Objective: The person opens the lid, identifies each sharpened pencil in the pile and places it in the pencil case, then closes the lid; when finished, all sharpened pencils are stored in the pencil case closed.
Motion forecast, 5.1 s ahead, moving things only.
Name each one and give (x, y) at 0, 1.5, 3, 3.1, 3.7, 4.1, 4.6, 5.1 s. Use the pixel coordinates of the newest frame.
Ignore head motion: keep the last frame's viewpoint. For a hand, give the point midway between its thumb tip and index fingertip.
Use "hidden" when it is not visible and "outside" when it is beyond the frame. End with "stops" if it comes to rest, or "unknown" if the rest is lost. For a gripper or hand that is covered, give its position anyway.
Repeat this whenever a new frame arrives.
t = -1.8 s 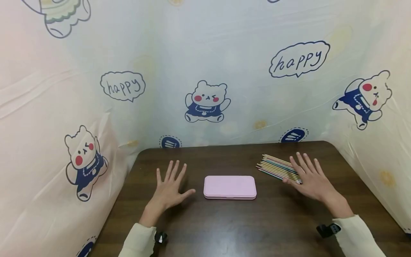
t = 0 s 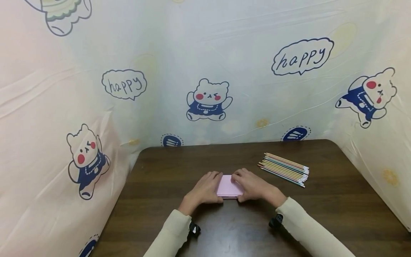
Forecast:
pink pencil case: (229, 186) (231, 187) (230, 178) stops
left hand: (217, 187) (219, 187) (205, 185) (205, 185) (203, 187) stops
right hand: (228, 191) (228, 192) (240, 156) (242, 154) (241, 159) (252, 155) (278, 163) (292, 177)

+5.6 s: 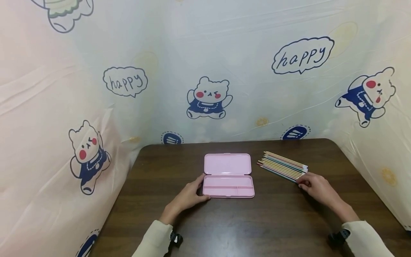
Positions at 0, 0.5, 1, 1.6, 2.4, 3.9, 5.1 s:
teal pencil: (281, 176) (281, 177) (280, 177) (271, 168) (238, 169) (229, 186) (229, 186)
right hand: (293, 186) (288, 185) (288, 185) (278, 174) (246, 171) (236, 181) (287, 171)

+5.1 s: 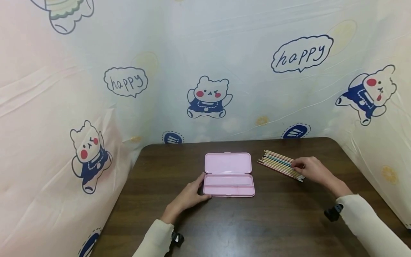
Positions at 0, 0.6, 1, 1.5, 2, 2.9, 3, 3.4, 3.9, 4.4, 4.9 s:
yellow pencil: hidden (281, 168) (281, 168) (281, 168) (281, 167) (269, 154) (266, 154) (251, 155) (234, 166) (232, 178) (230, 183)
right hand: (287, 169) (285, 176) (285, 176) (284, 176) (285, 172) (275, 157) (271, 156) (254, 157) (236, 165) (232, 177) (232, 183)

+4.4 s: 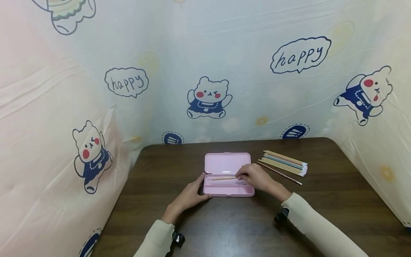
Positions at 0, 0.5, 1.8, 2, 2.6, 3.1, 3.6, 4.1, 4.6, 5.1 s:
yellow pencil: hidden hidden (283, 164) (283, 164) (283, 164) (283, 164) (283, 164) (283, 163) (280, 159) (265, 151)
right hand: (232, 177) (231, 183) (268, 158) (278, 158) (289, 170) (289, 171) (287, 172) (288, 170) (289, 163) (275, 155)

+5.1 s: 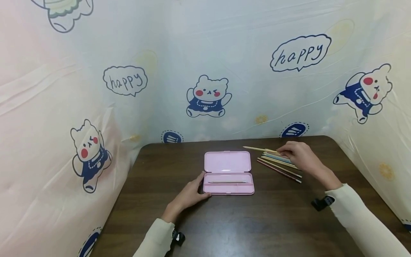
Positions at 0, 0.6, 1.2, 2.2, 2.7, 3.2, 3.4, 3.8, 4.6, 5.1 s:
yellow pencil: (265, 150) (245, 153) (231, 169) (229, 181) stops
right hand: (275, 153) (254, 155) (239, 167) (237, 180) (242, 173) (271, 156) (278, 156) (289, 163) (290, 167) (290, 168)

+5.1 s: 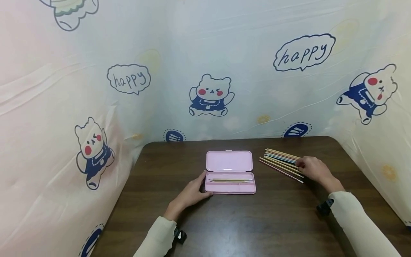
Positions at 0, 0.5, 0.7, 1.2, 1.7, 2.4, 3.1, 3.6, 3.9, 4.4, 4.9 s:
yellow pencil: (285, 162) (285, 160) (283, 157) (271, 150) (251, 148) (233, 162) (232, 176) stops
right hand: (292, 168) (292, 164) (292, 161) (282, 153) (262, 150) (240, 160) (239, 175) (238, 178) (239, 175) (264, 154) (288, 154)

